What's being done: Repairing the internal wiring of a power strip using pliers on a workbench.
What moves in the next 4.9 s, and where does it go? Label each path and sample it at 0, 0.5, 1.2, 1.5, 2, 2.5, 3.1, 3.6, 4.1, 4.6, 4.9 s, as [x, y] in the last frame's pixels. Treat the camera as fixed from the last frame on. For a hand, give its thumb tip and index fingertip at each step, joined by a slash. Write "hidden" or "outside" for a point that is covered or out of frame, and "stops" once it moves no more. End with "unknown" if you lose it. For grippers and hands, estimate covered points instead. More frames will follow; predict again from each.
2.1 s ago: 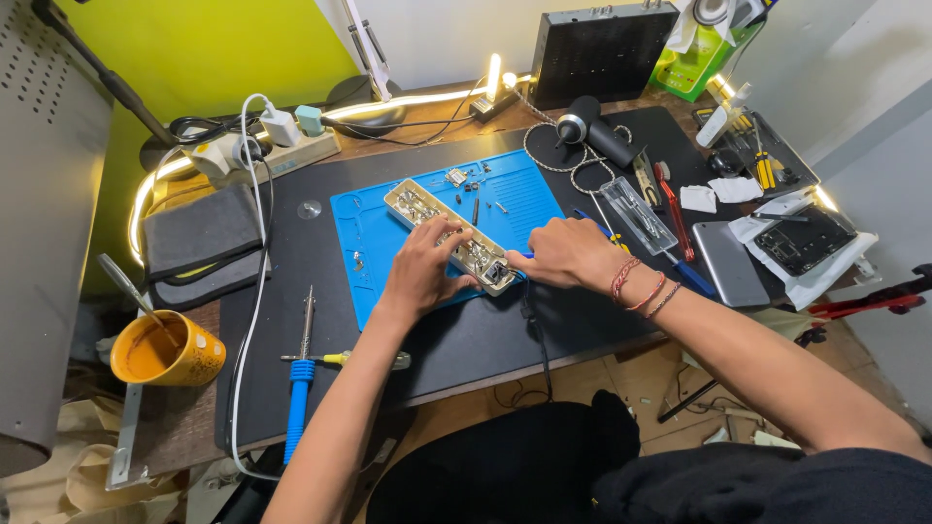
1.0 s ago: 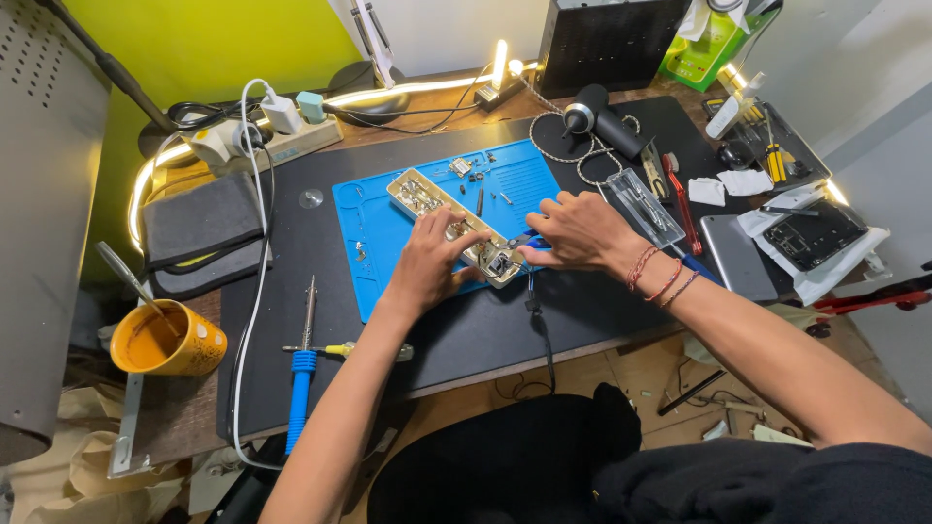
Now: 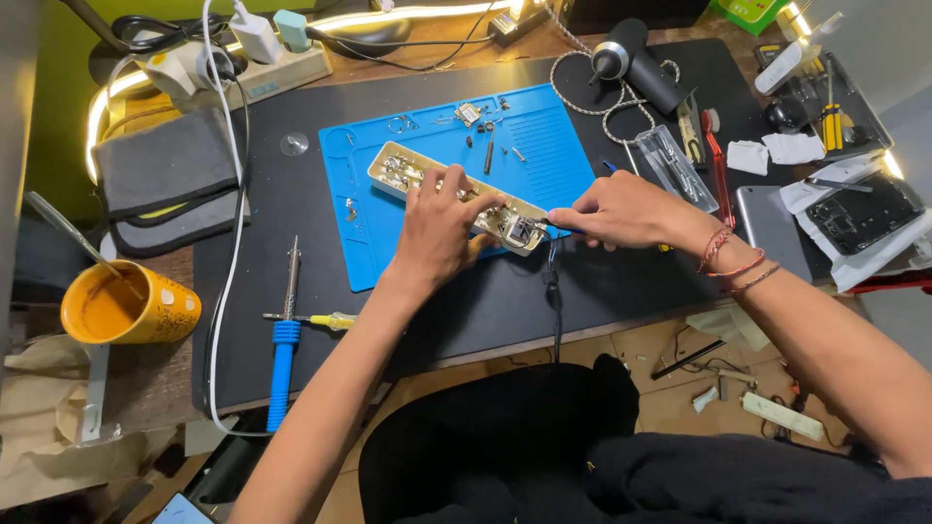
blue-handled pliers: [568, 223] [559, 221] [561, 216] [562, 223] [576, 227] [571, 217] [561, 213] [549, 217] [562, 226] [551, 219] [553, 219]
left hand: [489, 238]/[491, 207] [490, 240]/[490, 208] [488, 240]/[489, 210] [490, 242]/[487, 209] [490, 241]/[487, 210] [492, 239]/[490, 207] [495, 239]/[495, 206] [498, 238]/[498, 203] [498, 238]/[497, 205] [494, 235]/[510, 199] [496, 231]/[510, 203]
right hand: [546, 221]/[591, 246] [536, 212]/[585, 242] [534, 228]/[575, 223] [559, 244]/[570, 232] [565, 243]/[582, 244] [562, 234]/[566, 219] [559, 222]/[569, 233] [550, 228]/[577, 239] [545, 237]/[571, 260] [552, 229]/[577, 239] [555, 235]/[571, 226]

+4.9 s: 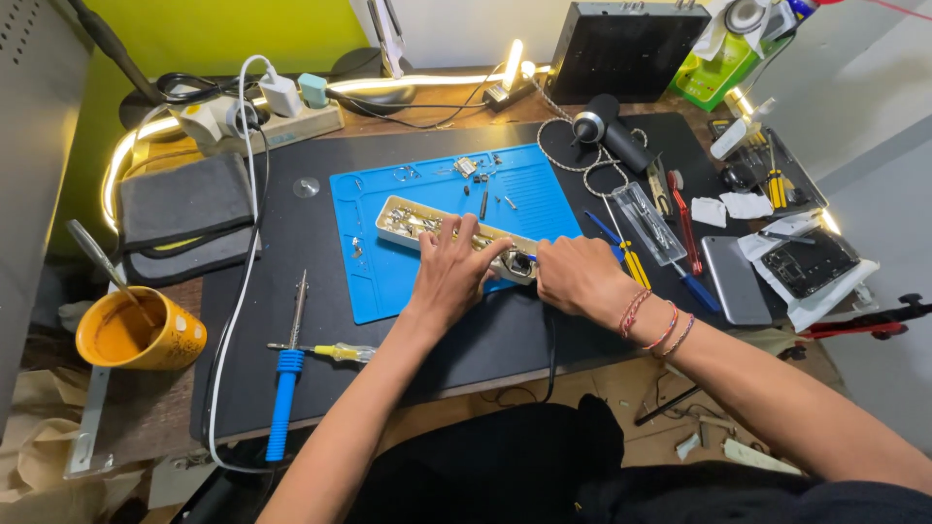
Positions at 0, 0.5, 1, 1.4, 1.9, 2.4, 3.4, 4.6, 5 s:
blue-handled pliers: [542, 261] [542, 260] [536, 259] [546, 260] [536, 264] [563, 247] [574, 237] [545, 256] [535, 261]
left hand: [491, 270]/[504, 245] [487, 269]/[504, 246] [488, 271]/[505, 245] [489, 271]/[504, 248] [489, 273]/[500, 250] [487, 272]/[496, 251] [510, 271]/[500, 252] [481, 290]/[489, 262] [481, 310]/[486, 257]
right hand: [544, 274]/[558, 267] [550, 269]/[567, 278] [538, 274]/[560, 278] [539, 270]/[557, 288] [541, 269]/[554, 268] [557, 262]/[565, 275] [557, 258]/[580, 243] [554, 271]/[539, 259] [546, 274]/[556, 276]

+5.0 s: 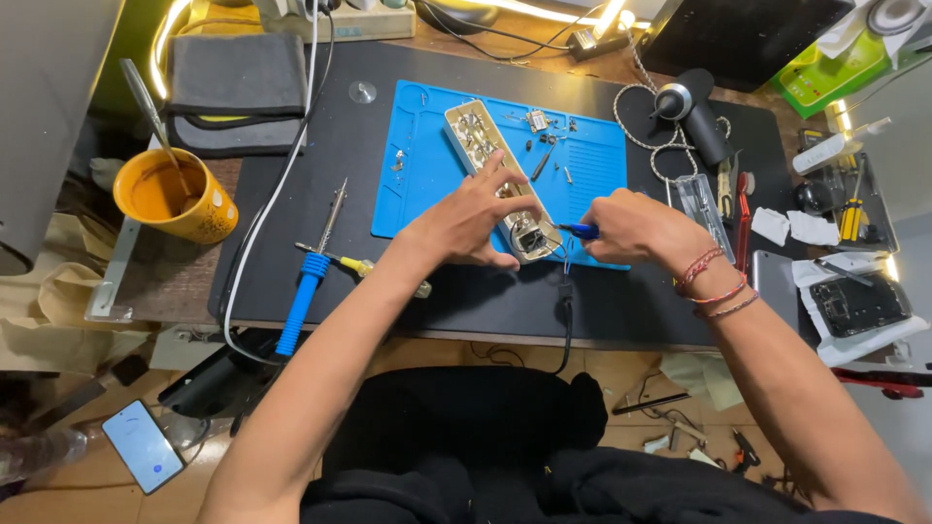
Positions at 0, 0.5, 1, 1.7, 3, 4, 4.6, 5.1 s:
opened beige power strip: [502, 182] [498, 185] [498, 185] [501, 185] [502, 185] [502, 181] [508, 206] [509, 199]
left hand: [517, 265]/[538, 213] [516, 258]/[536, 213] [516, 258]/[535, 206] [530, 265]/[536, 215] [530, 266]/[532, 220] [507, 260]/[520, 213] [505, 232]/[531, 207] [524, 227]/[528, 193]
right hand: [593, 246]/[602, 250] [580, 247]/[600, 254] [581, 244]/[597, 241] [588, 241]/[601, 240] [576, 241]/[592, 241] [596, 245]/[589, 233] [585, 242]/[581, 235] [576, 249]/[575, 249]

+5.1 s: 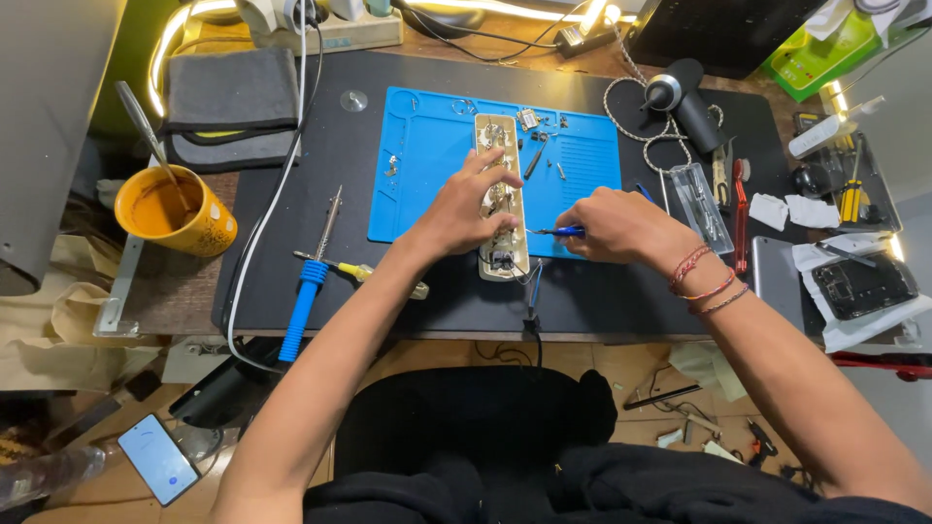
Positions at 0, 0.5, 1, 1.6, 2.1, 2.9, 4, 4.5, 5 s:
blue-handled pliers: [572, 231] [558, 237] [551, 237] stops
left hand: [516, 223]/[518, 189] [513, 231]/[516, 186] [509, 230]/[515, 196] [506, 225]/[519, 211] [514, 222]/[520, 213] [512, 229]/[518, 214] [519, 230]/[515, 216] stops
right hand: [569, 243]/[568, 242] [559, 247]/[576, 239] [564, 244]/[576, 238] [564, 241]/[575, 233] [559, 241]/[575, 234] [570, 228]/[550, 227] [564, 233]/[544, 223] [561, 221]/[533, 213] [555, 221]/[556, 230]

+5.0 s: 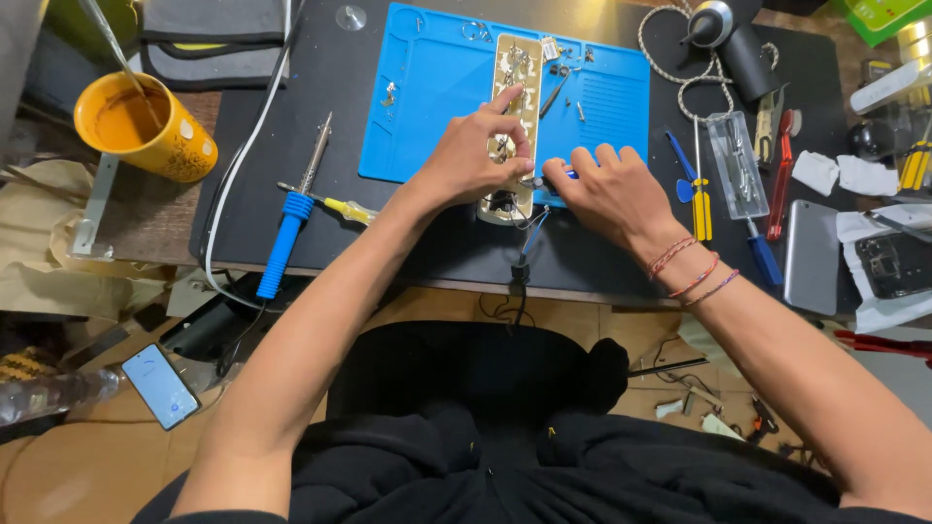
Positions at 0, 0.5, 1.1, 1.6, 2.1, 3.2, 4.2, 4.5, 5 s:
blue-handled pliers: [559, 180] [553, 180] [552, 179] [566, 192] [564, 206] [566, 197] [557, 191] [561, 189] [554, 183]
left hand: [530, 166]/[521, 164] [526, 166]/[518, 162] [524, 165]/[515, 164] [524, 171]/[516, 167] [524, 172]/[520, 164] [509, 194]/[517, 172] [510, 188]/[527, 165] stops
right hand: [570, 166]/[570, 177] [576, 149]/[571, 163] [574, 149]/[569, 163] [557, 212]/[580, 216] [540, 232]/[556, 217] [562, 207]/[565, 188] [588, 180]/[544, 159] [588, 180]/[546, 158] [578, 163]/[567, 174]

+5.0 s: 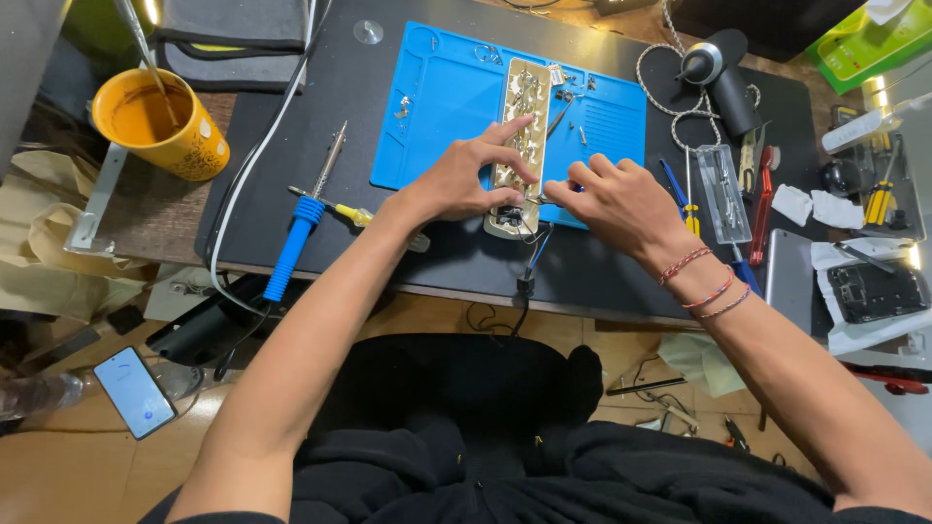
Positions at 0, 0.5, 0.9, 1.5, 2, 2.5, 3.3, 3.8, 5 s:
blue-handled pliers: [561, 199] [558, 201] [558, 203] [566, 213] [574, 206] [598, 197] [607, 213] [599, 212] [588, 218]
left hand: [522, 199]/[536, 179] [521, 198]/[535, 179] [521, 198]/[536, 178] [529, 202]/[533, 180] [533, 206]/[536, 182] [521, 253]/[545, 176] [530, 237]/[554, 182] stops
right hand: [584, 181]/[573, 191] [586, 185]/[570, 198] [572, 201]/[555, 194] [568, 221]/[536, 199] [579, 216]/[554, 192] [595, 206]/[590, 192] [587, 221]/[601, 216] [591, 218]/[599, 210] [596, 233]/[578, 196]

